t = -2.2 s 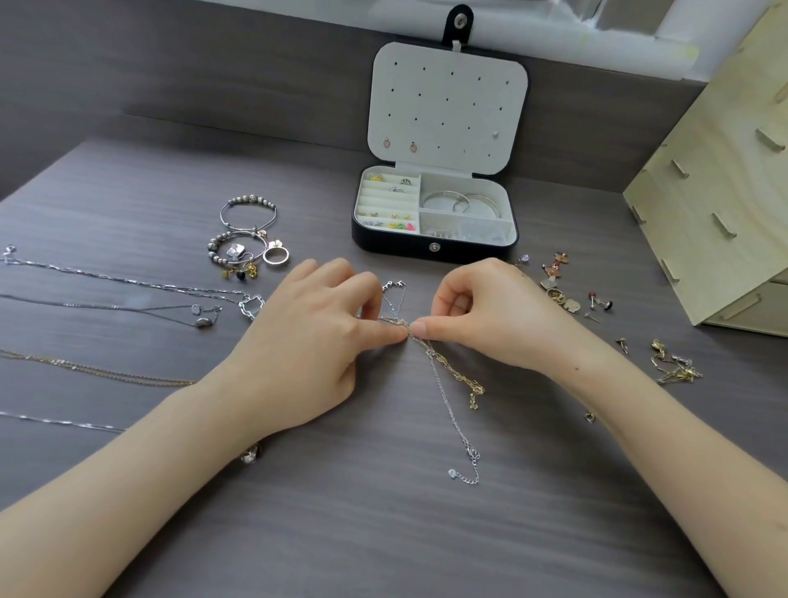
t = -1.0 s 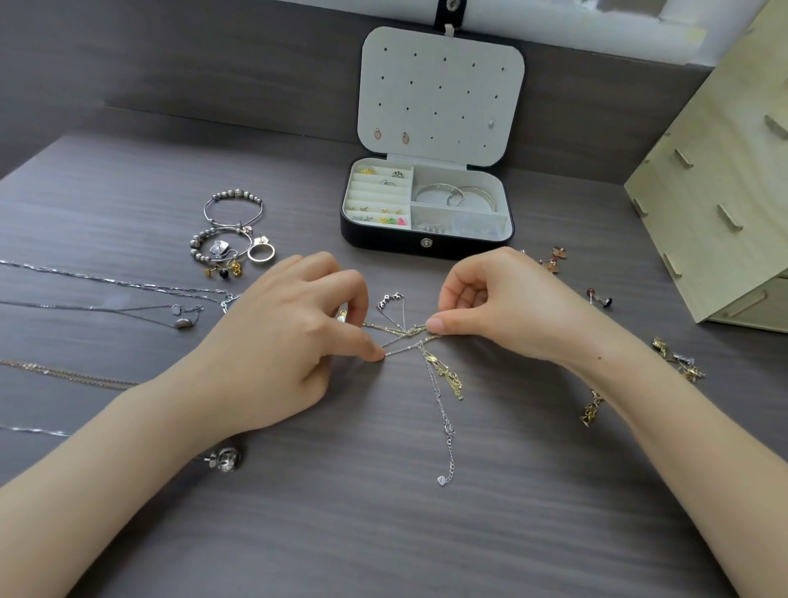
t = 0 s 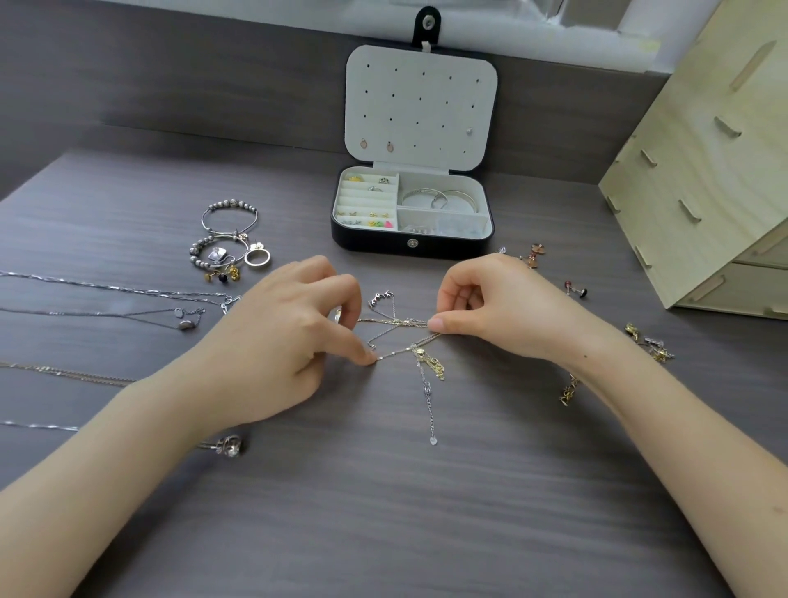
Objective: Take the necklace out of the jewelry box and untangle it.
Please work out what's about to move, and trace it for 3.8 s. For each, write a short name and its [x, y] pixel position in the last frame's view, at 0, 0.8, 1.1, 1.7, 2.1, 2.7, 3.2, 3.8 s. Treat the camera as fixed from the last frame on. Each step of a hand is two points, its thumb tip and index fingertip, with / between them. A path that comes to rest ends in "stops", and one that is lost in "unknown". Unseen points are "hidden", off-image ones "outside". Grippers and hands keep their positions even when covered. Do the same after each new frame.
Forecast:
gold chain necklace with charms: [424, 353] [422, 353] [420, 354] [416, 362] [418, 367] [420, 363] [410, 373] [422, 380]
left hand: [315, 333]/[374, 364] [325, 339]/[388, 370] [305, 339]/[376, 369] [383, 349]/[388, 352] [416, 361]/[403, 358] [394, 346]/[386, 355] [402, 347]/[396, 357] [416, 356]/[418, 369]
right hand: [422, 323]/[441, 320] [421, 335]/[450, 329] [442, 341]/[453, 329] [416, 356]/[420, 347] [420, 345]/[422, 351] [443, 351]/[448, 359] [404, 365]/[405, 367] [423, 369]/[438, 378]

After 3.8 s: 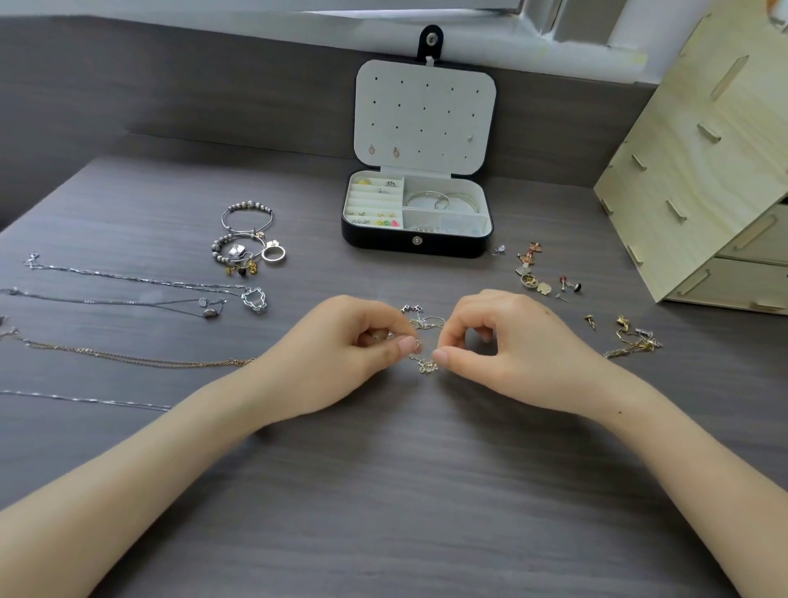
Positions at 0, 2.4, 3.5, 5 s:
thin silver chain necklace: [421, 335] [398, 418] [388, 418] [396, 404]
gold chain necklace with charms: [426, 363] [450, 390] stops
left hand: [421, 339]/[423, 352] [396, 417]/[385, 425] [415, 364]/[395, 331] [407, 331]/[408, 336]
right hand: [427, 353]/[441, 360] [416, 333]/[424, 337] [403, 337]/[409, 341] [410, 333]/[412, 343]

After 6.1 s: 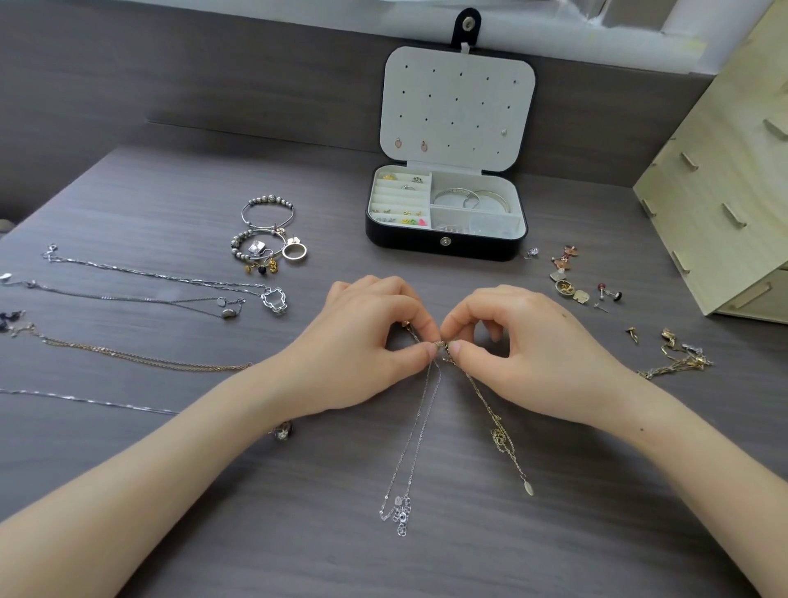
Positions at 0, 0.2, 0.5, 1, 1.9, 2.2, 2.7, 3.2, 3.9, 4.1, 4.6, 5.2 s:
thin silver chain necklace: [420, 419] [420, 419] [419, 421] [419, 424] [420, 423] [421, 424] [419, 423] [417, 427] [413, 439] [413, 442] [412, 447] [421, 430]
gold chain necklace with charms: [480, 397] [480, 397] [482, 398] [479, 396] [475, 391] [476, 394] [482, 400] [488, 406] [482, 406] [477, 434] [469, 427] [465, 422]
left hand: [444, 353]/[443, 349] [451, 354]/[443, 351] [446, 354]/[437, 351] [429, 355]/[423, 359] [440, 343]/[442, 331] [450, 350]/[446, 346] [444, 348]/[444, 351] [444, 348]/[445, 357] [442, 378]/[444, 374] [443, 383]/[447, 376] [441, 391]/[456, 361] [435, 399]/[435, 355]
right hand: [443, 344]/[439, 345] [441, 342]/[439, 349] [444, 344]/[445, 354] [447, 339]/[452, 353] [444, 339]/[447, 349] [444, 338]/[448, 349] [439, 352]/[431, 346] [454, 350]/[458, 359] [483, 394]/[479, 410] [489, 429]/[460, 430] [448, 362]/[450, 366] [473, 349]/[478, 375]

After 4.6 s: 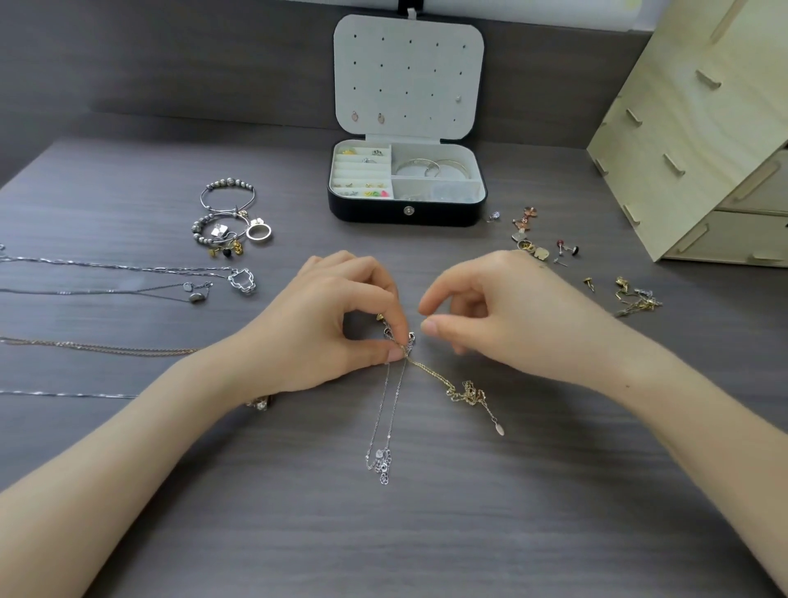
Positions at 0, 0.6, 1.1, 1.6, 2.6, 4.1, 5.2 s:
thin silver chain necklace: [389, 404] [398, 390] [399, 373] [398, 372] [403, 376] [402, 374] [400, 369]
gold chain necklace with charms: [441, 380] [437, 376] [437, 368] [436, 368] [442, 362] [437, 359] [433, 352]
left hand: [412, 349]/[424, 321] [407, 357]/[404, 318] [405, 355]/[403, 316] [393, 319]/[409, 324] [386, 317]/[409, 322] [350, 298]/[394, 306] [327, 296]/[373, 319]
right hand: [418, 323]/[420, 326] [442, 310]/[449, 334] [433, 282]/[439, 299] [402, 287]/[420, 291] [400, 303]/[421, 311] [401, 307]/[424, 308] [401, 287]/[429, 297]

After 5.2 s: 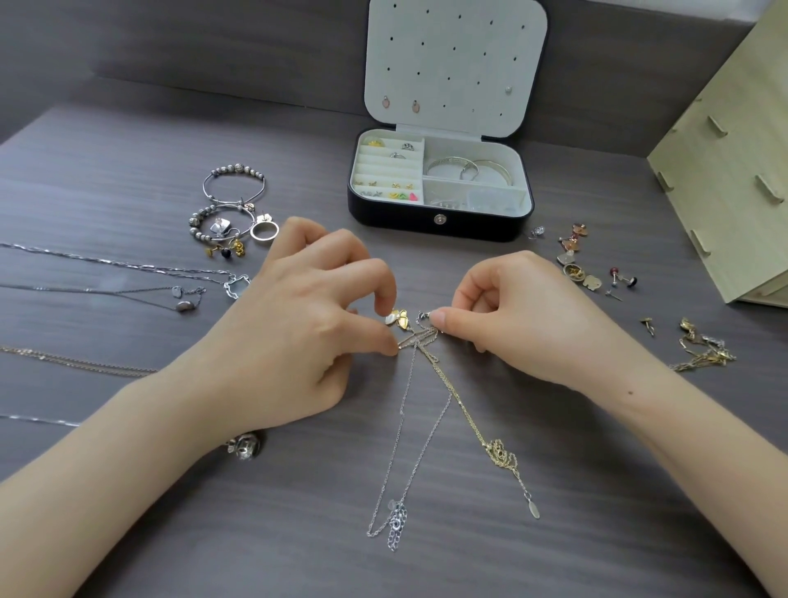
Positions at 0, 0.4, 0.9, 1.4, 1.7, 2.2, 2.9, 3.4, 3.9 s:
left hand: [336, 321]/[388, 349] [356, 313]/[398, 324] [398, 307]/[400, 311] [422, 310]/[415, 310] [399, 310]/[400, 314] [425, 287]/[409, 298] [421, 280]/[409, 294] [428, 279]/[414, 292] [432, 273]/[420, 285]
right hand: [424, 311]/[457, 326] [427, 298]/[451, 313] [432, 301]/[445, 314] [434, 296]/[441, 305] [435, 293]/[443, 305] [432, 295]/[441, 304] [438, 281]/[442, 292] [427, 294]/[429, 305] [425, 302]/[434, 288]

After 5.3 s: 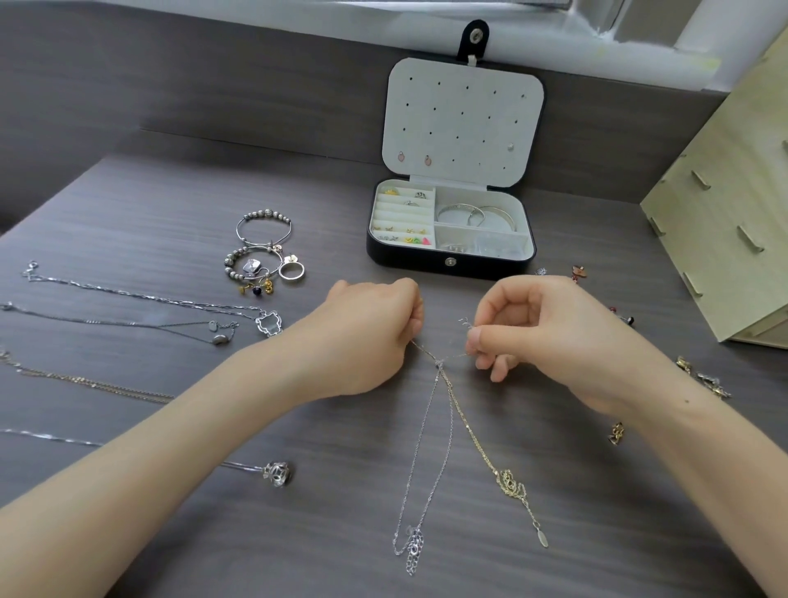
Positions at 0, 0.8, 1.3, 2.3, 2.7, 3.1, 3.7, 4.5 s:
thin silver chain necklace: [433, 432] [427, 408] [425, 414] [425, 414] [404, 434] [404, 433] [404, 437] [409, 431]
gold chain necklace with charms: [469, 430] [472, 416] [464, 397] [471, 419] stops
left hand: [406, 309]/[414, 316] [400, 308]/[399, 322] [389, 292]/[397, 289] [371, 394]/[409, 399] [388, 362]/[431, 381] [365, 362]/[425, 380] [357, 362]/[423, 380] [374, 359]/[418, 367]
right hand: [467, 338]/[476, 338] [454, 322]/[472, 327] [454, 389]/[474, 396] [450, 380]/[465, 383] [438, 379]/[431, 379] [456, 381]/[436, 389] [435, 369]/[440, 373] [434, 352]/[446, 367]

